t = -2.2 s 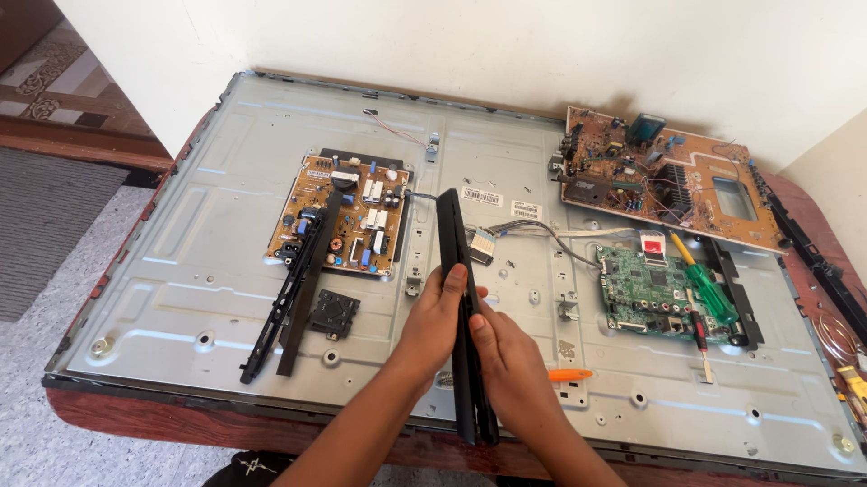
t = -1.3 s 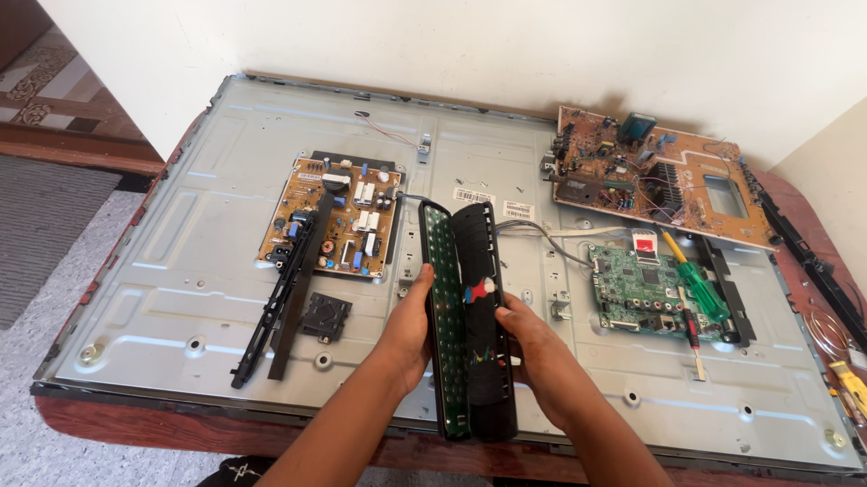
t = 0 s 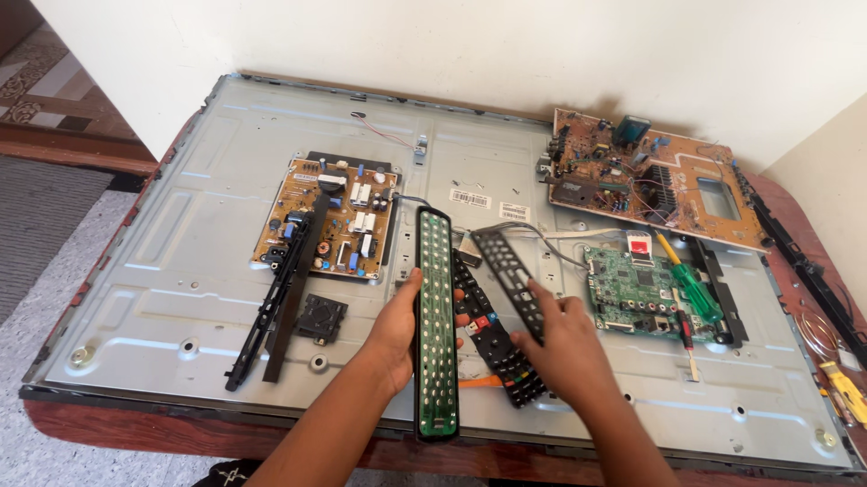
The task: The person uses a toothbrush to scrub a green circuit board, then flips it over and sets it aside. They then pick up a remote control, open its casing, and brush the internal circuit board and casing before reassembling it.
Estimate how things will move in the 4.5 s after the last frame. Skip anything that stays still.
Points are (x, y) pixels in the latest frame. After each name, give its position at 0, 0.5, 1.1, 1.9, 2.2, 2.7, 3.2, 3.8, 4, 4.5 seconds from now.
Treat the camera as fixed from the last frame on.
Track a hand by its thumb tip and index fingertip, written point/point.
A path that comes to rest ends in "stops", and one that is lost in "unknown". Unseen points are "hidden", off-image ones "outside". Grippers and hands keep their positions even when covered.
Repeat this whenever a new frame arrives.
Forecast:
black remote back casing: (435, 323) (449, 313) (448, 323) (439, 324) (411, 306) (404, 306) (382, 299) (404, 301) (391, 291) (382, 283)
long green remote circuit board: (436, 323) hidden hidden (468, 331) (513, 306) (442, 302) (428, 305) (437, 307) stops
orange toothbrush: (485, 381) (485, 381) (485, 381) (485, 381) (485, 381) (485, 381) (485, 381) (469, 388) (460, 382) (471, 381)
left hand: (413, 272)/(454, 291) (449, 271)/(443, 263) (463, 290)/(430, 268) (450, 288)/(433, 272) (397, 260)/(430, 273) (401, 262)/(409, 262) (389, 263)/(381, 253) (391, 256)/(415, 263) (378, 246)/(401, 255) (364, 242)/(400, 254)
right hand: (512, 335)/(536, 281) (502, 314)/(511, 281) (468, 323)/(454, 309) (468, 330)/(472, 296) (513, 304)/(519, 272) (449, 314)/(457, 279) (442, 330)/(442, 302) (477, 390)/(466, 381) (480, 383)/(470, 383) (482, 387)/(483, 380)

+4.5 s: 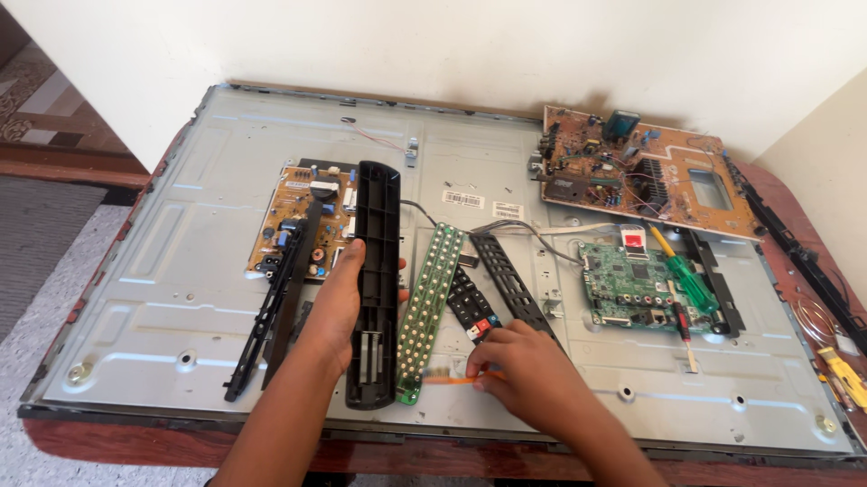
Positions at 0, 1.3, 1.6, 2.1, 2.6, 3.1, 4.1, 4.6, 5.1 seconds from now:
black remote back casing: (375, 285) (434, 290) (417, 287) (439, 300) (456, 318) (472, 330) (466, 341) (474, 344) (465, 342)
orange toothbrush: (467, 380) (490, 316) (467, 334) (496, 296) (493, 298) (544, 252) (536, 256) (524, 256) (498, 264)
left hand: (355, 244)/(392, 255) (411, 260)/(450, 267) (386, 253)/(441, 262) (410, 261)/(463, 282) (432, 270)/(484, 297) (455, 281)/(502, 313) (458, 290)/(499, 318) (465, 291)/(493, 278) (457, 288)/(469, 265)
right hand: (479, 386)/(479, 378) (494, 324)/(474, 290) (478, 350)/(456, 319) (526, 324)/(496, 280) (517, 324)/(493, 301) (563, 289)/(542, 244) (556, 296)/(539, 245) (517, 312)/(534, 250) (495, 320)/(511, 266)

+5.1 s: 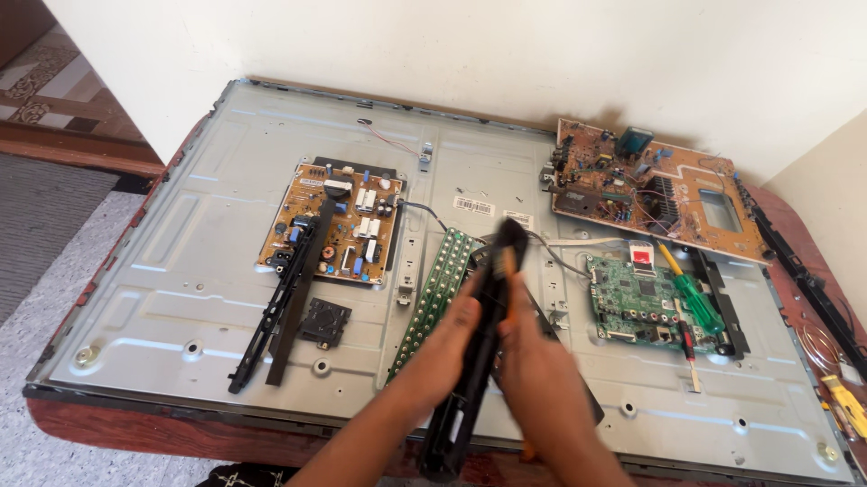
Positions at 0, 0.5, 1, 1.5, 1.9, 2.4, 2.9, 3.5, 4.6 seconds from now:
black remote back casing: (474, 349) (477, 347) (470, 337) (461, 341) (449, 319) (447, 315) (424, 304) (403, 291) (403, 286)
orange toothbrush: (511, 273) (515, 271) (531, 265) (534, 287) (476, 284) (519, 345) (450, 337) (431, 342) (410, 329)
left hand: (470, 295)/(482, 273) (474, 297)/(487, 273) (474, 293)/(490, 272) (470, 290)/(488, 275) (437, 269)/(458, 249) (442, 272)/(457, 247) (400, 257)/(425, 241) (369, 249)/(408, 248) (366, 252)/(395, 236)
right hand: (505, 329)/(524, 277) (512, 325)/(529, 273) (536, 318)/(543, 258) (536, 312)/(537, 269) (487, 338)/(488, 281) (514, 306)/(479, 286) (447, 354)/(450, 295) (437, 375)/(432, 310) (429, 391)/(425, 321)

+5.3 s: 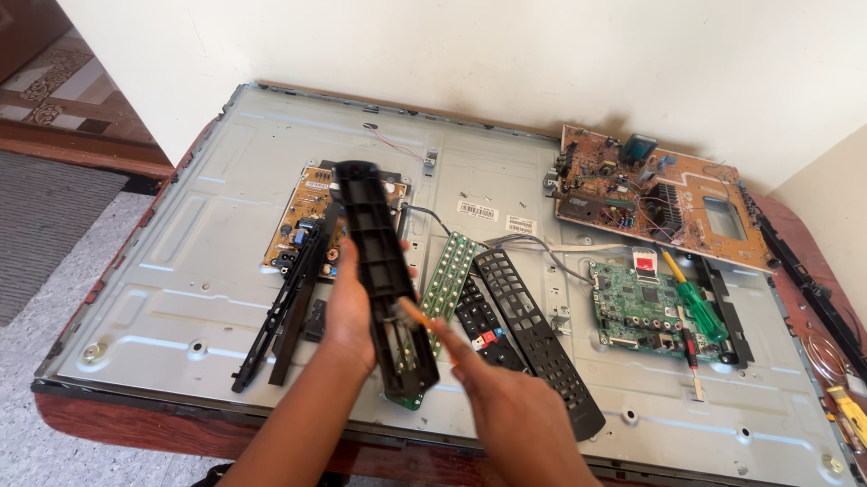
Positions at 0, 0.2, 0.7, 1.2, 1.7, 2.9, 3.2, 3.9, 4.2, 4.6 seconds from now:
black remote back casing: (383, 277) (360, 272) (400, 279) (379, 265) (383, 268) (404, 285) (403, 288) (397, 266) (391, 265) (375, 259)
orange toothbrush: (431, 327) (450, 325) (433, 320) (423, 336) (467, 379) (462, 344) (456, 355) (461, 377) (479, 351) (441, 334)
left hand: (342, 240)/(402, 245) (311, 235)/(373, 234) (361, 251)/(423, 255) (347, 239)/(391, 236) (350, 242)/(399, 244) (372, 246)/(434, 268) (367, 250)/(430, 271) (361, 245)/(417, 248) (358, 247)/(416, 247) (335, 248)/(385, 236)
right hand: (461, 377)/(444, 317) (475, 369)/(461, 306) (458, 377)/(447, 315) (454, 399)/(438, 336) (508, 400)/(460, 366) (477, 350)/(472, 348) (474, 360)/(465, 357) (481, 379)/(470, 373) (487, 361)/(473, 340) (471, 370)/(441, 329)

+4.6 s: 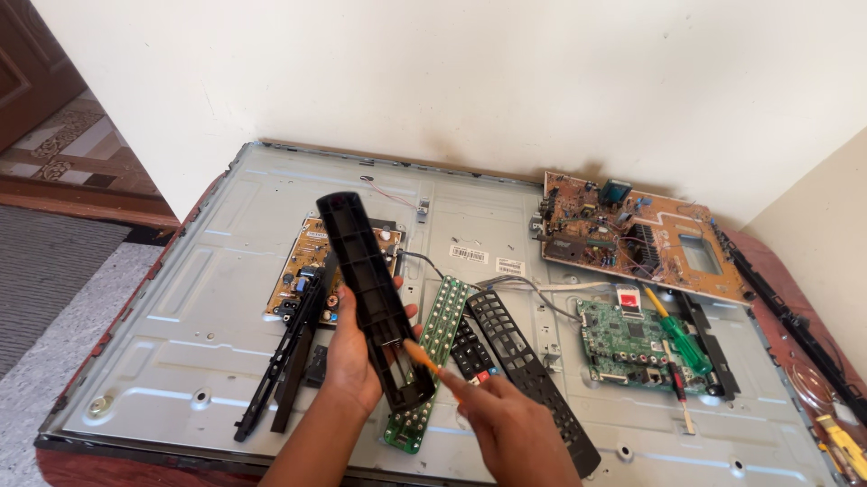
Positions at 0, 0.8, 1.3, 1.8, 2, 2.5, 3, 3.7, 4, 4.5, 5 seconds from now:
black remote back casing: (375, 300) (443, 334) (467, 355) (456, 339) (473, 352) (488, 365) (471, 356) (477, 346) (445, 329) (451, 328) (395, 307)
orange toothbrush: (440, 373) (456, 360) (483, 334) (465, 347) (491, 322) (523, 308) (507, 316) (545, 317) (491, 340) (489, 337) (580, 381)
left hand: (337, 291)/(385, 278) (414, 311)/(472, 325) (448, 320)/(488, 343) (431, 314)/(478, 329) (452, 323)/(495, 346) (464, 335)/(495, 333) (450, 325)/(490, 345) (452, 320)/(496, 339) (418, 305)/(467, 318) (431, 302)/(478, 323) (365, 284)/(415, 294)
right hand: (471, 408)/(441, 368) (476, 394)/(464, 340) (480, 374)/(487, 321) (471, 378)/(469, 322) (505, 373)/(502, 303) (521, 337)/(530, 281) (507, 354)/(508, 300) (542, 332)/(543, 280) (497, 365)/(492, 310) (498, 364)/(490, 305) (571, 377)/(577, 348)

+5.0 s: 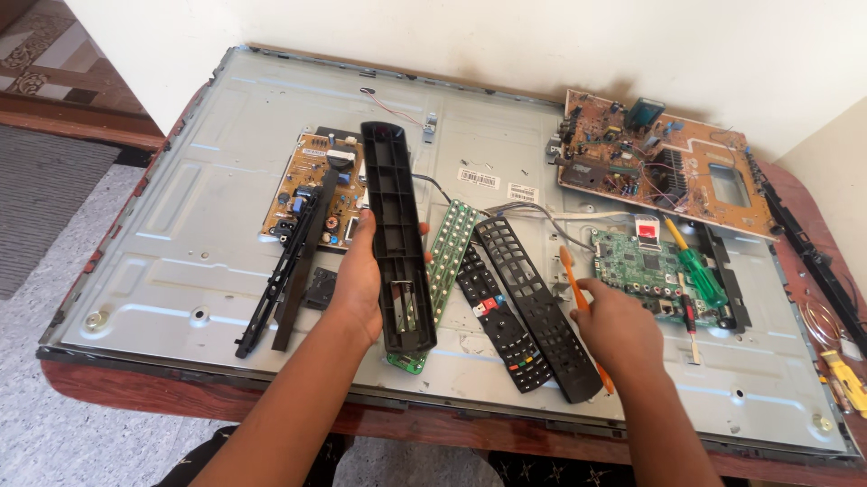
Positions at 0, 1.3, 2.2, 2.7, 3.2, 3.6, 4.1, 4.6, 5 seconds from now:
black remote back casing: (397, 238) (409, 267) (397, 241) (418, 270) (425, 272) (418, 271) (438, 270) (427, 273) (425, 271)
long green remote circuit board: (443, 268) (472, 256) (431, 268) (420, 269) (426, 269) (419, 268) (436, 267) (428, 271) (425, 269)
left hand: (365, 213)/(419, 225) (400, 245)/(407, 243) (401, 238)/(422, 242) (403, 236)/(423, 245) (425, 250)/(423, 240) (430, 250)/(425, 243) (409, 235)/(450, 257) (391, 227)/(442, 250) (439, 248)/(437, 247)
right hand: (575, 316)/(583, 288) (486, 289)/(520, 230) (440, 347)/(454, 272) (444, 347)/(452, 276) (446, 349)/(448, 274) (445, 355)/(445, 283) (447, 334)/(458, 322) (449, 327)/(455, 310) (446, 326)/(465, 307)

